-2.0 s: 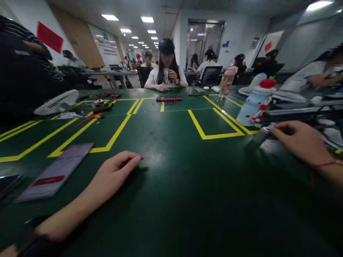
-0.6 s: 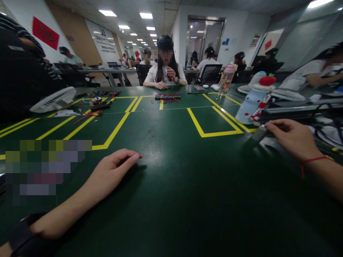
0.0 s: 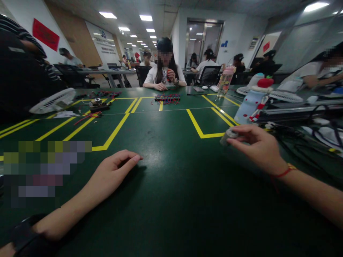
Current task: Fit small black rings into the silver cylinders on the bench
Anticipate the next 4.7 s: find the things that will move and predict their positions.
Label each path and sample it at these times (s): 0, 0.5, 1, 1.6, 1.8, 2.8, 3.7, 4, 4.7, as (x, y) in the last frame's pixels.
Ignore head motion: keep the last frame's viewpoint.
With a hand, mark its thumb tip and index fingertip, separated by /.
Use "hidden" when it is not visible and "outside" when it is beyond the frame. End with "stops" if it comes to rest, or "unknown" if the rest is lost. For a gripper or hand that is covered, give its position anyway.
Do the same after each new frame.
silver metal cylinder: (228, 137) (181, 160) (181, 160) (198, 147) (243, 134) (258, 136) (258, 136) (258, 135) (182, 159)
small black ring: (232, 132) (181, 155) (181, 154) (174, 168) (174, 168) (255, 119) (263, 128) (263, 128) (183, 153)
left hand: (141, 158)/(142, 161) (143, 159)/(145, 159) (181, 149)/(182, 149) (160, 160)/(162, 153) (134, 155)/(135, 154) (137, 158)/(137, 158) (137, 159)/(137, 160) (137, 160)/(137, 160) (137, 162)/(138, 161)
right hand: (231, 142)/(232, 130) (184, 168)/(180, 154) (182, 169)/(183, 148) (201, 153)/(204, 131) (241, 137)/(251, 120) (258, 121)/(258, 119) (264, 130)/(264, 128) (258, 134)/(263, 128) (184, 167)/(181, 152)

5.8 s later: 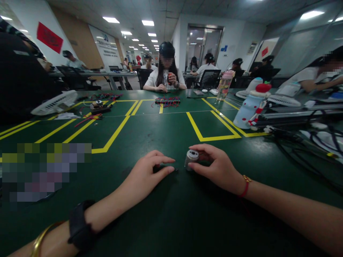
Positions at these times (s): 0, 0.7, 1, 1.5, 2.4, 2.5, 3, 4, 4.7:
silver metal cylinder: (191, 160) (261, 140) (261, 140) (261, 140) (261, 140) (261, 140) (259, 139) (184, 165) (186, 165)
small black ring: (176, 170) (176, 170) (176, 169) (262, 132) (265, 131) (265, 131) (265, 132) (185, 159) (179, 172)
left hand: (173, 166)/(175, 162) (133, 161)/(133, 162) (130, 162)/(131, 163) (133, 163)/(133, 164) (134, 162)/(135, 165) (134, 163)/(134, 165) (134, 163)/(134, 165) (177, 161)/(181, 157) (178, 172)/(181, 170)
right hand: (192, 165)/(191, 148) (226, 149)/(227, 135) (177, 172)/(177, 170) (264, 134)/(264, 133) (264, 132)/(269, 132) (266, 132)/(269, 133) (259, 139)/(269, 135) (186, 175)/(185, 152) (186, 174)/(183, 158)

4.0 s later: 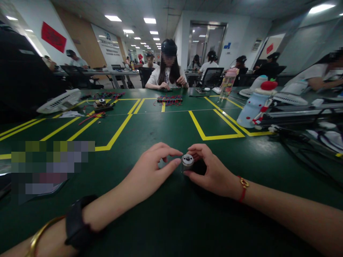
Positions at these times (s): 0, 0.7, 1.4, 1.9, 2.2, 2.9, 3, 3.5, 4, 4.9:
silver metal cylinder: (187, 163) (189, 164) (244, 147) (268, 139) (268, 139) (268, 139) (268, 139) (268, 139) (245, 134) (184, 168)
small black ring: (188, 158) (181, 170) (178, 171) (185, 164) (262, 126) (275, 130) (274, 130) (274, 129) (250, 128) (185, 161)
left hand: (179, 159)/(184, 156) (180, 171)/(183, 168) (132, 154)/(132, 155) (131, 155)/(132, 157) (133, 155)/(133, 156) (130, 155)/(131, 155) (130, 155)/(130, 155) (130, 155)/(131, 156) (134, 155)/(134, 157) (184, 158)/(186, 160)

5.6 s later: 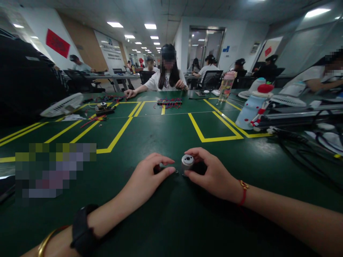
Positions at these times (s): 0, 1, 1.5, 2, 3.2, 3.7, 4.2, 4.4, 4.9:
silver metal cylinder: (187, 165) (265, 140) (265, 140) (265, 140) (265, 140) (265, 140) (245, 141) (203, 162) (181, 166)
small black ring: (177, 172) (177, 172) (263, 128) (271, 131) (271, 131) (271, 132) (250, 135) (206, 156) (181, 161)
left hand: (172, 167)/(173, 164) (128, 163)/(128, 167) (130, 163)/(130, 167) (128, 164)/(129, 168) (127, 165)/(129, 168) (127, 166)/(128, 167) (128, 166)/(130, 169) (128, 167)/(130, 170) (132, 166)/(134, 168)
right hand: (190, 172)/(187, 154) (181, 177)/(179, 166) (262, 133)/(263, 131) (272, 134)/(275, 134) (272, 133)/(274, 133) (268, 136)/(271, 133) (245, 147)/(248, 134) (209, 168)/(205, 152) (183, 175)/(181, 154)

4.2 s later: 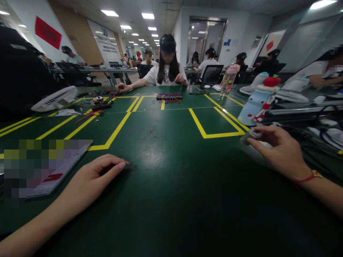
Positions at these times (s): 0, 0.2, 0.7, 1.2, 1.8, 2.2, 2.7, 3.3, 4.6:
silver metal cylinder: (250, 137) (207, 159) (184, 164) (184, 164) (191, 162) (220, 144) (270, 135) stops
small black ring: (256, 131) (210, 153) (184, 159) (183, 158) (179, 168) (179, 169) (179, 169) (242, 123) (275, 127)
left hand: (127, 164)/(129, 166) (127, 164)/(129, 167) (131, 164)/(133, 165) (180, 159)/(184, 156) (178, 167)/(179, 166) (166, 159)/(168, 158) (135, 156)/(136, 158) (135, 159)/(136, 162) (136, 159)/(136, 163)
right hand: (250, 143)/(254, 130) (213, 165)/(209, 148) (187, 173)/(183, 151) (186, 176)/(182, 156) (194, 172)/(188, 150) (222, 150)/(221, 133) (254, 139)/(263, 122) (245, 127)/(244, 123) (276, 131)/(273, 127)

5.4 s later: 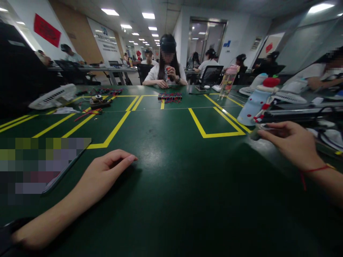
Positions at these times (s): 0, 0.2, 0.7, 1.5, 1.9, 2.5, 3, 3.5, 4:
silver metal cylinder: (258, 132) (209, 151) (185, 162) (189, 161) (191, 162) (272, 137) stops
small black ring: (263, 126) (212, 144) (185, 156) (180, 151) (181, 167) (179, 168) (177, 168) (273, 127) (276, 128)
left hand: (136, 157)/(136, 162) (136, 158)/(136, 162) (167, 156)/(168, 153) (181, 152)/(180, 153) (180, 167)/(181, 162) (136, 156)/(139, 152) (138, 158)/(139, 155) (139, 159)/(141, 156) (138, 161)/(140, 157)
right hand: (258, 134)/(264, 128) (216, 153)/(214, 141) (186, 173)/(187, 150) (189, 169)/(187, 150) (191, 168)/(189, 151) (268, 136)/(277, 129) (181, 173)/(179, 165) (272, 129)/(274, 129) (278, 129)/(281, 130)

